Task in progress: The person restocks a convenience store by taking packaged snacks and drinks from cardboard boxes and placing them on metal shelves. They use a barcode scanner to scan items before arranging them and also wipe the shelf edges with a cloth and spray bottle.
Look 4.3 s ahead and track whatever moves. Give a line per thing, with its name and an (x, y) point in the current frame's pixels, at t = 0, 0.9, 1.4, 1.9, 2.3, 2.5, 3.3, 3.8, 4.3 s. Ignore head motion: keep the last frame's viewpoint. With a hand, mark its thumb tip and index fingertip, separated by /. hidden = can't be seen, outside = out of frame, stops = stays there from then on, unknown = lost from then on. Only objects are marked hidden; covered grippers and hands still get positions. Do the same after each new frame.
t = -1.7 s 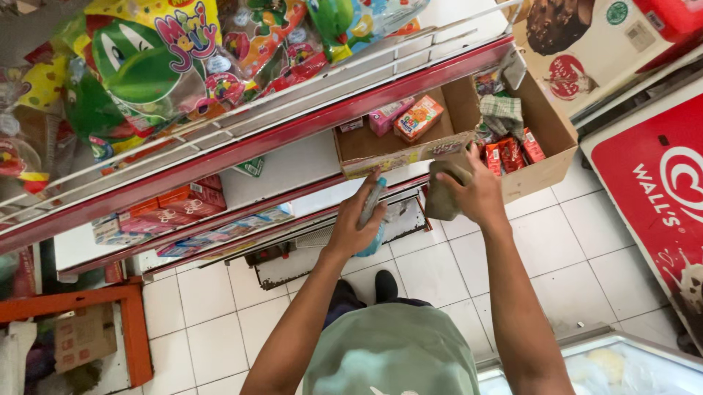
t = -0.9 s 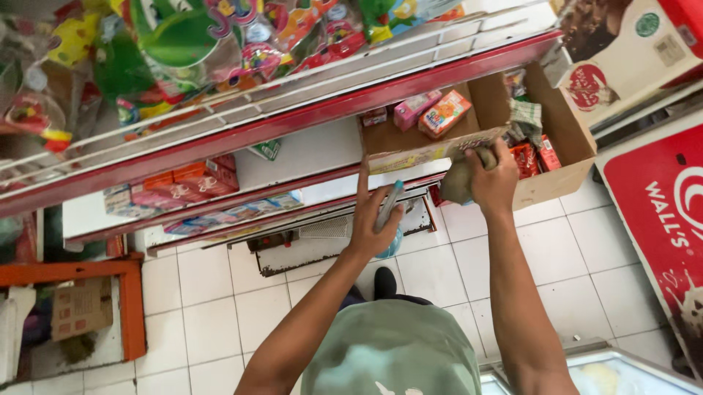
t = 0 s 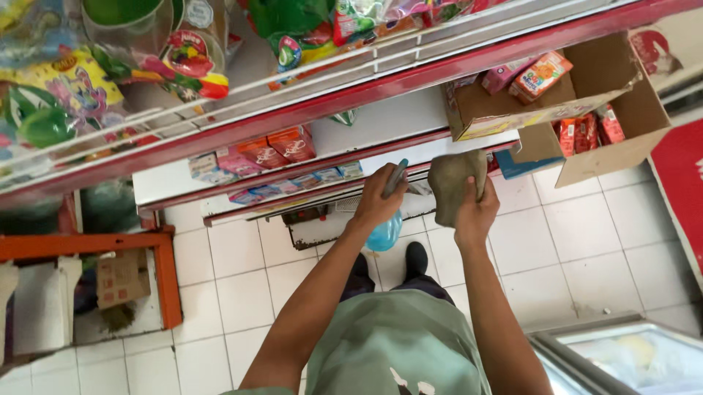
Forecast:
blue spray bottle: (386, 217) (309, 217) (389, 228) (580, 185) (603, 191) (605, 191) (698, 117) (670, 136) hidden
olive cleaning cloth: (454, 184) (364, 161) (444, 211) (623, 180) (632, 210) (629, 202) outside outside outside
left hand: (404, 181)/(402, 176) (316, 202)/(308, 178) (405, 218)/(409, 198) (605, 184)/(587, 153) (620, 201)/(621, 163) (620, 194)/(619, 162) (702, 93)/(672, 82) (676, 148)/(659, 110) (616, 147)/(611, 141)
right hand: (469, 179)/(467, 174) (357, 178)/(363, 156) (455, 214)/(454, 209) (630, 192)/(640, 185) (625, 194)/(646, 160) (638, 203)/(654, 198) outside outside outside

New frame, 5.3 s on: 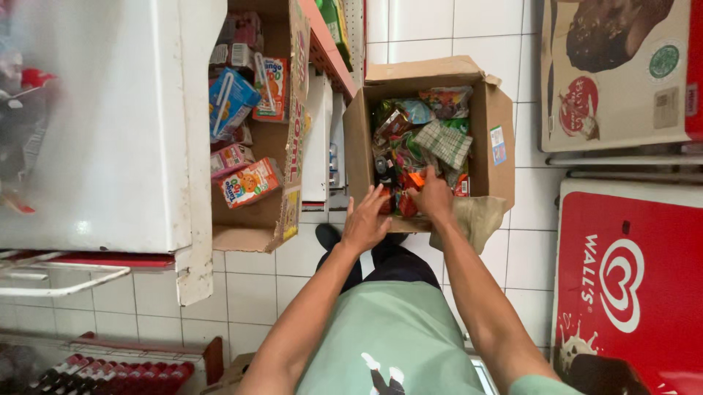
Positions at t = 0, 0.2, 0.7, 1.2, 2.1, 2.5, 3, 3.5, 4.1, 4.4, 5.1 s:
black barcode scanner: (383, 170) (383, 170) (382, 164) (429, 172) (407, 200) (407, 200) (409, 185) (400, 187) (450, 216) (451, 236) (406, 283)
red Tehbotol tea carton: (413, 181) (407, 203) (357, 215) (381, 207) (383, 206) (382, 207) (378, 206) (372, 212) (383, 213) (363, 223) (343, 262)
red Tehbotol tea carton: (436, 194) (436, 194) (436, 194) (430, 190) (420, 184) hidden hidden hidden (413, 210) (410, 219) (368, 270)
left hand: (390, 222)/(388, 196) (410, 229)/(387, 185) (374, 229)/(355, 213) (396, 223)/(380, 206) (397, 222)/(379, 207) (397, 218)/(378, 205) (390, 216)/(380, 207) (375, 214)/(375, 211) (368, 210)/(391, 205) (358, 225)/(371, 206) (353, 291)/(364, 263)
right hand: (410, 189)/(426, 172) (416, 196)/(422, 181) (368, 168)/(376, 156) (425, 196)/(423, 185) (414, 201)/(410, 186) (421, 197)/(415, 185) (414, 205)/(417, 187) (411, 208)/(417, 188) (422, 235)/(432, 219) (405, 250)/(422, 237) (358, 298)/(380, 279)

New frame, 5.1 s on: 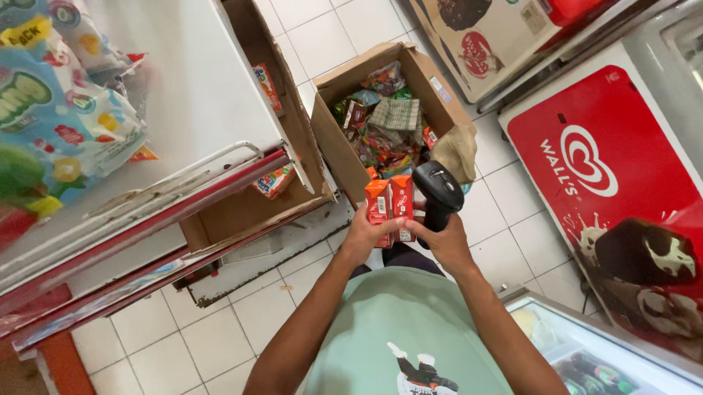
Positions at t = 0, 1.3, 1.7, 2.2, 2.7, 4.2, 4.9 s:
black barcode scanner: (438, 192) (458, 246) (461, 241) (451, 237) (418, 180) hidden hidden
red Tehbotol tea carton: (379, 211) (390, 221) (405, 219) (405, 224) (379, 234) (246, 324) outside
red Tehbotol tea carton: (402, 206) (411, 232) (426, 231) (425, 230) (397, 228) (265, 309) (61, 362)
left hand: (401, 222)/(396, 201) (403, 249)/(394, 204) (413, 248)/(405, 201) (419, 249)/(406, 212) (399, 240)/(376, 221) (274, 330)/(245, 297) outside/(47, 391)
right hand: (408, 222)/(416, 202) (464, 266)/(463, 249) (466, 259)/(470, 247) (457, 253)/(456, 238) (421, 196)/(425, 183) (286, 307)/(274, 279) (104, 364)/(98, 335)

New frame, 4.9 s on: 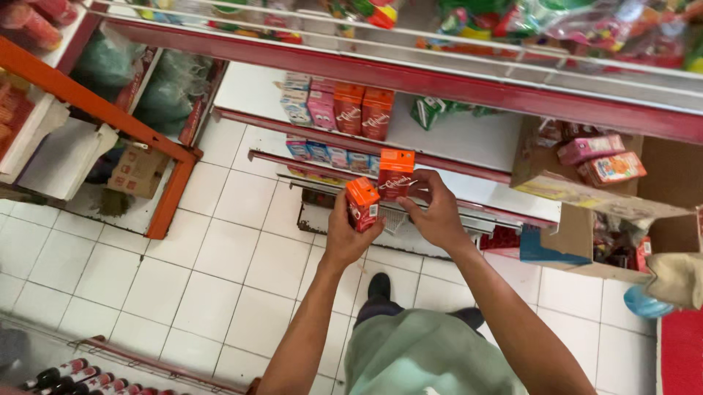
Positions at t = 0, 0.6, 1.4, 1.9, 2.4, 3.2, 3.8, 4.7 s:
red Tehbotol tea carton: (362, 204) (351, 172) (355, 155) (350, 153) (338, 161) (345, 147) (344, 130) (349, 117)
red Tehbotol tea carton: (395, 174) (364, 136) (375, 118) stops
left hand: (383, 220)/(362, 186) (373, 185)/(351, 156) (375, 168)/(350, 139) (372, 168)/(351, 143) (340, 163)/(330, 146) (344, 164)/(331, 143) (333, 138)/(326, 119) (338, 128)/(332, 122)
right hand: (399, 200)/(411, 178) (373, 158)/(385, 139) (374, 140)/(385, 133) (377, 138)/(391, 126) (352, 190)/(361, 167) (356, 176)/(363, 160) (351, 149)/(359, 138) (358, 137)/(369, 138)

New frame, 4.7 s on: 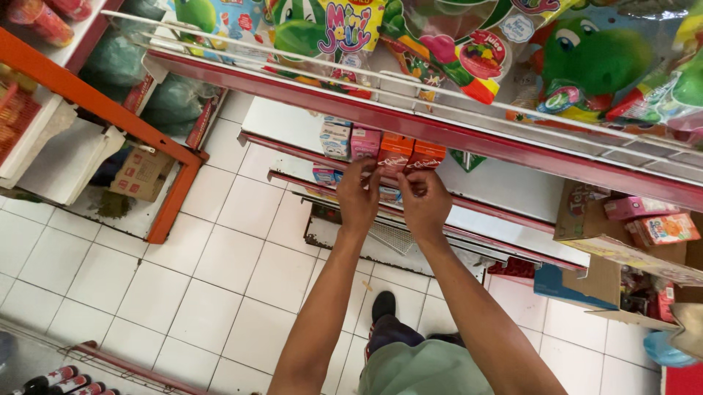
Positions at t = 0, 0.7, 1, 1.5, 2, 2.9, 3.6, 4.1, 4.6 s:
red Tehbotol tea carton: (665, 302) (665, 302) (665, 302) (665, 302) (665, 302) (646, 271) (629, 278) (649, 282) (622, 288)
green plaid cloth: hidden hidden hidden (662, 248) (662, 248) (662, 248) (669, 278) outside (677, 246)
left hand: (380, 168)/(374, 162) (435, 209)/(436, 210) (588, 309)/(587, 309) (661, 328)/(675, 308) (645, 284)/(651, 255) (669, 298)/(661, 256) (671, 266)/(657, 264) outside/(689, 280) (678, 291)/(656, 276)
right hand: (399, 177)/(410, 178) (472, 223)/(471, 221) (613, 307)/(597, 313) (686, 336)/(685, 334) (659, 271)/(671, 265) (680, 269)/outside (686, 277)/(689, 281) outside outside

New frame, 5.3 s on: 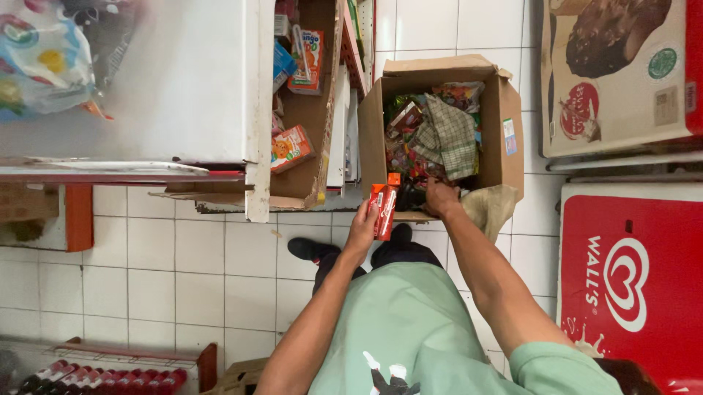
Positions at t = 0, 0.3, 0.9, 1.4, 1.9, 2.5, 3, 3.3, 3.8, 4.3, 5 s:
black barcode scanner: (415, 195) (418, 167) (439, 225) (445, 205) (435, 234) (118, 317) outside outside outside outside (112, 252)
red Tehbotol tea carton: (382, 212) (384, 212) (397, 198) (387, 210) (389, 226) (178, 234) (42, 205) (26, 179) (16, 162) (13, 154) hidden
left hand: (374, 204)/(383, 200) (385, 211)/(386, 203) (401, 217)/(395, 189) (395, 230)/(380, 201) (365, 254)/(367, 213) (152, 281)/(128, 249) (49, 241)/(1, 218) (18, 210)/outside (1, 193)/outside outside (166, 224)/(163, 221)
right hand: (421, 201)/(428, 185) (423, 183)/(435, 178) (444, 245)/(442, 225) (426, 216)/(429, 207) (418, 225)/(422, 217) (193, 278)/(188, 247) (46, 269)/(11, 234) (31, 246)/(5, 202) (32, 235)/outside (23, 227)/outside (180, 241)/(198, 218)

